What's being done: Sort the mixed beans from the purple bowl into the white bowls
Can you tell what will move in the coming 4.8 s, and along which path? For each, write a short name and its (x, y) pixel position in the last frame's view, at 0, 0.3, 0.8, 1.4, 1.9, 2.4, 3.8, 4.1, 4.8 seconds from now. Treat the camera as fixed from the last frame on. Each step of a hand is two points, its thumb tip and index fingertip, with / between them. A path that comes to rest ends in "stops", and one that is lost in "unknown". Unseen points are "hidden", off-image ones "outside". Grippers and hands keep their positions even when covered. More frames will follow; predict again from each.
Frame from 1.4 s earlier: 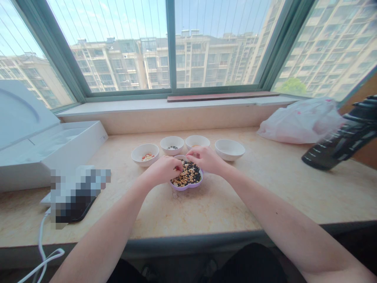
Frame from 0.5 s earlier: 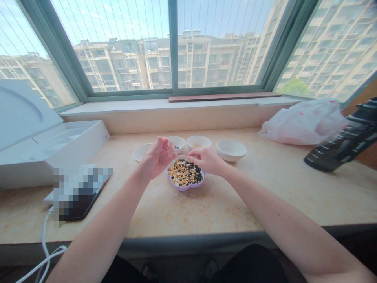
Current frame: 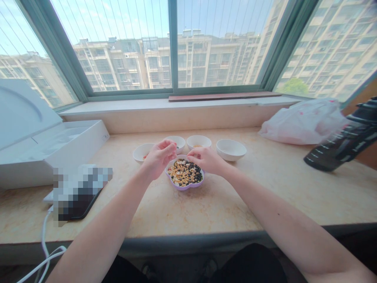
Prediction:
left hand: (179, 146)/(175, 150) (183, 155)/(184, 156) (183, 154)/(185, 154) (187, 157)/(191, 150) (182, 155)/(186, 149) (181, 156)/(185, 153) (178, 175)/(182, 179) unknown
right hand: (188, 158)/(188, 162) (189, 158)/(189, 162) (186, 155)/(184, 160) (184, 156)/(186, 162) (192, 148)/(192, 146) (194, 146)/(195, 146) (193, 152)/(190, 153) (191, 153)/(189, 155) (191, 154)/(189, 156)

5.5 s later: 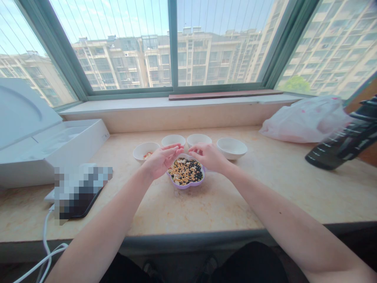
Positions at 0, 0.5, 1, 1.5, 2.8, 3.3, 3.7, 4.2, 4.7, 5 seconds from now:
left hand: (177, 150)/(179, 145) (179, 155)/(185, 149) (183, 152)/(186, 151) (187, 156)/(187, 157) (151, 148)/(151, 149) (175, 156)/(177, 157) (179, 161)/(183, 163) stops
right hand: (190, 153)/(188, 156) (190, 153)/(187, 155) (191, 154)/(188, 156) (191, 154)/(188, 157) (189, 157)/(188, 160) (190, 176)/(187, 179) (188, 178)/(193, 183) (185, 172)/(188, 176) (184, 161)/(199, 167) (191, 142)/(199, 157)

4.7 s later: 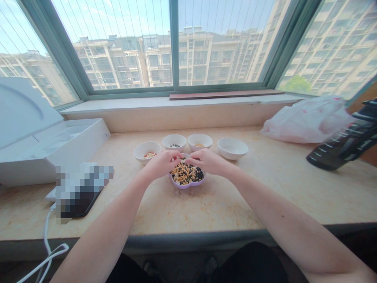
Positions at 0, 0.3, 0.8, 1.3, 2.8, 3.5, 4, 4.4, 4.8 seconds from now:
left hand: (181, 160)/(184, 162) (180, 161)/(184, 161) (180, 161)/(185, 160) (180, 161)/(185, 160) (186, 172)/(189, 174) (189, 174)/(190, 179) (176, 139)/(175, 146) (161, 130)/(161, 139) (169, 134)/(168, 141)
right hand: (184, 161)/(199, 167) (192, 142)/(200, 157) (193, 143)/(198, 152) (193, 146)/(195, 148) (199, 145)/(198, 147) (192, 151)/(192, 155) (192, 154)/(191, 158) stops

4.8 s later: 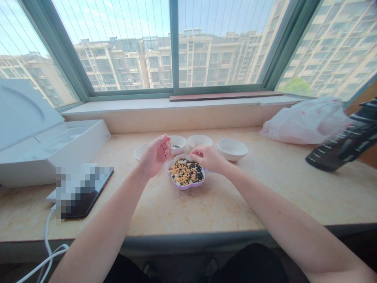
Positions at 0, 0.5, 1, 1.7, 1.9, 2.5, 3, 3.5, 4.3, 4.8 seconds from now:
left hand: (170, 136)/(169, 143) (184, 156)/(183, 159) (186, 160)/(186, 162) (181, 160)/(182, 161) (180, 160)/(181, 163) (183, 170)/(185, 172) (187, 179)/(189, 182) (188, 179)/(189, 184) (192, 178)/(191, 182) (191, 172)/(192, 178)
right hand: (191, 156)/(191, 160) (188, 157)/(188, 162) (185, 160)/(186, 164) (191, 150)/(190, 151) (196, 146)/(195, 147) (203, 144)/(202, 144) (191, 155)/(189, 159) (190, 156)/(188, 160) stops

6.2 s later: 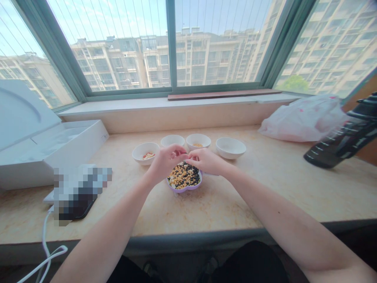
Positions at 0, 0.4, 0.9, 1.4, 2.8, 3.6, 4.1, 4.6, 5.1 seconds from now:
left hand: (188, 155)/(185, 157) (183, 155)/(184, 156) (173, 146)/(174, 145) (172, 149)/(173, 153) (159, 154)/(158, 157) (162, 153)/(165, 153) (176, 169)/(179, 172) (179, 167)/(183, 170) (179, 163)/(184, 166)
right hand: (186, 161)/(189, 167) (186, 161)/(188, 166) (185, 161)/(187, 165) (198, 149)/(195, 150) (216, 147)/(215, 145) (209, 148)/(208, 145) (194, 165)/(189, 166) (194, 165)/(189, 167) (193, 165)/(193, 169)

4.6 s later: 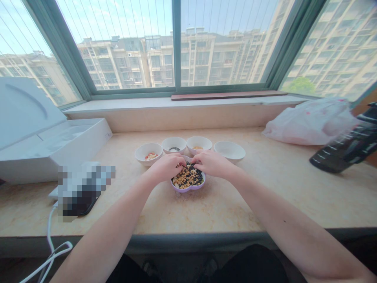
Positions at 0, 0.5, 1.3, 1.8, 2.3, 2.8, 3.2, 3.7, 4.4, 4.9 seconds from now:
left hand: (181, 167)/(185, 170) (181, 163)/(186, 166) (182, 161)/(186, 165) (183, 158)/(188, 156) (189, 152)/(191, 149) (189, 155)/(190, 157) (187, 155)/(189, 156) (176, 145)/(177, 147) (178, 158)/(179, 160) (179, 159)/(181, 163)
right hand: (196, 165)/(192, 167) (195, 165)/(196, 169) (193, 149)/(190, 146) (189, 153)/(187, 152) (188, 152)/(185, 150) (187, 155)/(186, 155) (188, 159)/(186, 155) (188, 160)/(189, 161) (186, 169)/(182, 171) (183, 173)/(178, 174)

